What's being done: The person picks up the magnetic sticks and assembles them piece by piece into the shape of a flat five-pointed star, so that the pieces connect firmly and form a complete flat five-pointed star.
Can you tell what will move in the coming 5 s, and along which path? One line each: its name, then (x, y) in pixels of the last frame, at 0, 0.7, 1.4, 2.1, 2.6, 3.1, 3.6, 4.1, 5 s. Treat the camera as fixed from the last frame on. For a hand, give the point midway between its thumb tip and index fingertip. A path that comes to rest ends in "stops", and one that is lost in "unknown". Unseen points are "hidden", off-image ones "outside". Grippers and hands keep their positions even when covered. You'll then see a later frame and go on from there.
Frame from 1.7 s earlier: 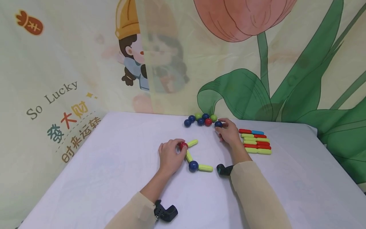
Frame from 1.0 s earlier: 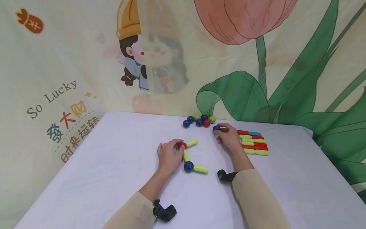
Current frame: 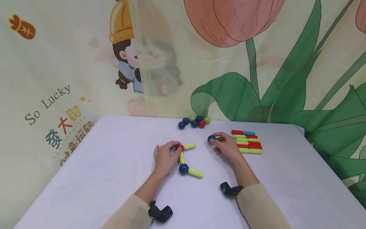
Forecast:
dark blue magnetic ball: (212, 139) (204, 144) stops
right hand: (211, 138) (203, 144) (201, 143) (206, 142) (219, 142) (231, 144) (238, 147) (240, 151) (236, 146)

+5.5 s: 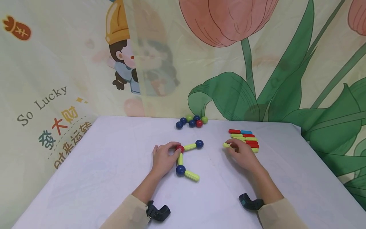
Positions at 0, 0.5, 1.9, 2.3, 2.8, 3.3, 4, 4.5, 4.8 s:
magnetic stick and ball assembly: (181, 160) (180, 159) (182, 163) (189, 170) (186, 182) (185, 181) (183, 176) stops
dark blue magnetic ball: (200, 144) (200, 144) (200, 144) (193, 146) (181, 153) (177, 152) (172, 149) stops
yellow-green magnetic stick: (228, 146) (220, 145) (208, 147) (203, 144) (191, 149) (188, 150) (183, 146) stops
right hand: (225, 147) (217, 146) (207, 146) (204, 143) (192, 148) (190, 148) (198, 129) (199, 126) (200, 125)

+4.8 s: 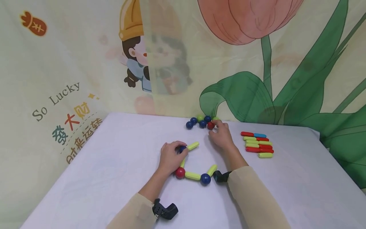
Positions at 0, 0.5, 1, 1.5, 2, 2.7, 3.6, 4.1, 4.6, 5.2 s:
red magnetic ball: (211, 125) (215, 129) (213, 132) (212, 138) (205, 144) stops
right hand: (211, 126) (212, 128) (211, 130) (208, 138) (203, 144) (206, 146) (224, 153) (236, 154) (245, 151) (263, 153)

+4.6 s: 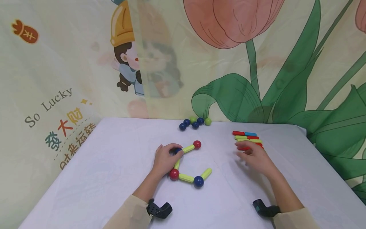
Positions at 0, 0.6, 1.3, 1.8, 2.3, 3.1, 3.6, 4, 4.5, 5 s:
yellow-green magnetic stick: (256, 153) (255, 153) (256, 154) (249, 149) (242, 145) (226, 143) (213, 145) (207, 147) (205, 150) (205, 151)
right hand: (236, 150) (253, 151) (255, 156) (248, 151) (241, 146) (224, 143) (211, 145) (205, 147) (204, 149) (211, 155)

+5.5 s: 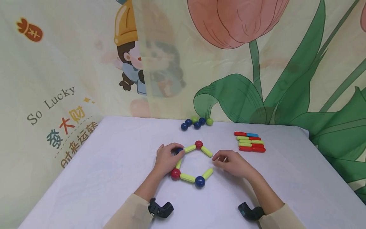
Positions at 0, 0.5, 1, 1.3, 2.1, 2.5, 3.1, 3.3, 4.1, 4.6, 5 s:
magnetic stick and ball assembly: (188, 177) (187, 178) (197, 183) (210, 183) (211, 178) (211, 178) (211, 179) stops
dark blue magnetic ball: (178, 151) (179, 151) (180, 162) (182, 168) stops
yellow-green magnetic stick: (190, 148) (190, 148) (187, 154) (185, 158) (183, 161) stops
red magnetic ball: (199, 144) (199, 144) (193, 147) (188, 149) (184, 150) stops
yellow-green magnetic stick: (206, 151) (206, 151) (203, 151) (198, 150) (193, 149) stops
dark blue magnetic ball: (197, 125) (197, 125) (197, 125) (197, 125) (197, 125) (197, 125) (197, 125) (199, 126) (206, 126) (212, 133) (213, 146)
right hand: (212, 163) (208, 170) (207, 170) (211, 165) (207, 150) (205, 131) (197, 124) (199, 125) (204, 124) (209, 132) (211, 145)

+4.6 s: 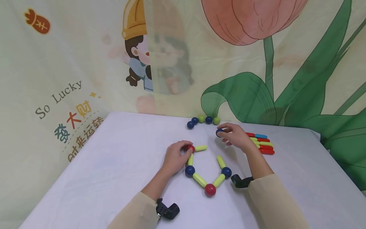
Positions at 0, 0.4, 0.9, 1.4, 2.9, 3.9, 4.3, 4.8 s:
dark blue magnetic ball: (220, 133) (221, 146) (223, 149) (223, 149) (213, 151) (214, 152) (216, 152) (217, 153)
right hand: (217, 132) (218, 144) (221, 147) (220, 147) (217, 152) (213, 154) (214, 154) (215, 155)

